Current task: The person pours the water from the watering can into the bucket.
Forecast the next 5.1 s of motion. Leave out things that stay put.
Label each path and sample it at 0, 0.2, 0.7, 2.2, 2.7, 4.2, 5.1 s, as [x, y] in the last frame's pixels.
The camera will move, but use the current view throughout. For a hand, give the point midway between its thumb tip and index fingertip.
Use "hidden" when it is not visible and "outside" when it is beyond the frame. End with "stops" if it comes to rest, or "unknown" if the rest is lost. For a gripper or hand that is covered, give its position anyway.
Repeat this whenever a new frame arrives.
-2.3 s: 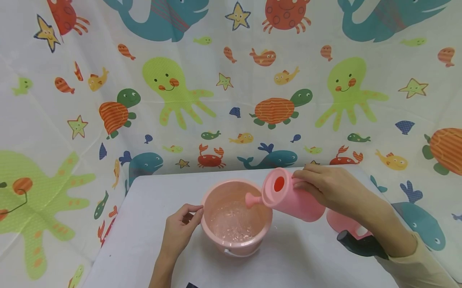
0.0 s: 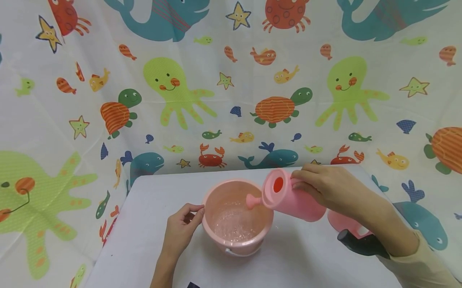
small pink watering can: [293, 195] [293, 195] [292, 195] [289, 195] [289, 195] [286, 195] [282, 196]
right hand: [290, 188] [290, 188] [289, 188] [286, 188] [284, 188] [279, 191] [274, 194]

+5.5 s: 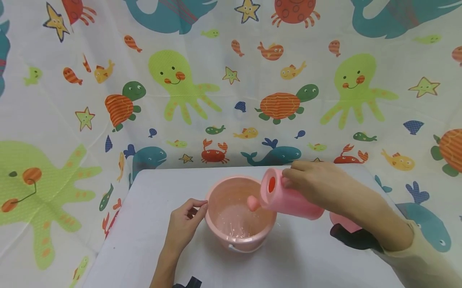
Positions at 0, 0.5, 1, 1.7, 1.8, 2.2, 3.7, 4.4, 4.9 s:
small pink watering can: [290, 195] [300, 197] [307, 203] [309, 206] [309, 206] [310, 208] [302, 196] [299, 193] [299, 194]
right hand: [285, 193] [304, 190] [323, 198] [327, 205] [327, 206] [329, 209] [315, 203] [312, 199] [312, 199]

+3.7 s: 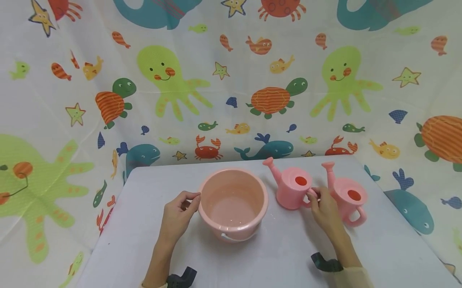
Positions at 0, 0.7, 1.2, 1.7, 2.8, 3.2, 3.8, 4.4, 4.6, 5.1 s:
right hand: [306, 194] [303, 190] [303, 190] [307, 190] [332, 196] [349, 202] [358, 211] stops

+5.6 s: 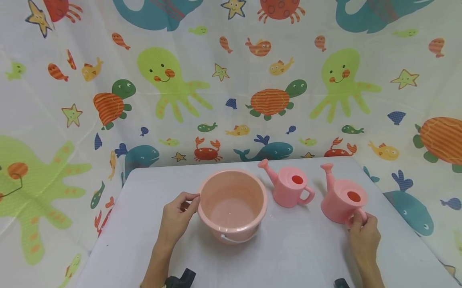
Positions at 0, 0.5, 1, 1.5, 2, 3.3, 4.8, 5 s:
larger pink watering can: [344, 201] [344, 201] [344, 201] [346, 200] [347, 196] [330, 194] [298, 210] [298, 210]
right hand: [357, 214] [356, 214] [356, 215] [359, 214] [362, 208] [353, 202] [316, 208] [316, 207]

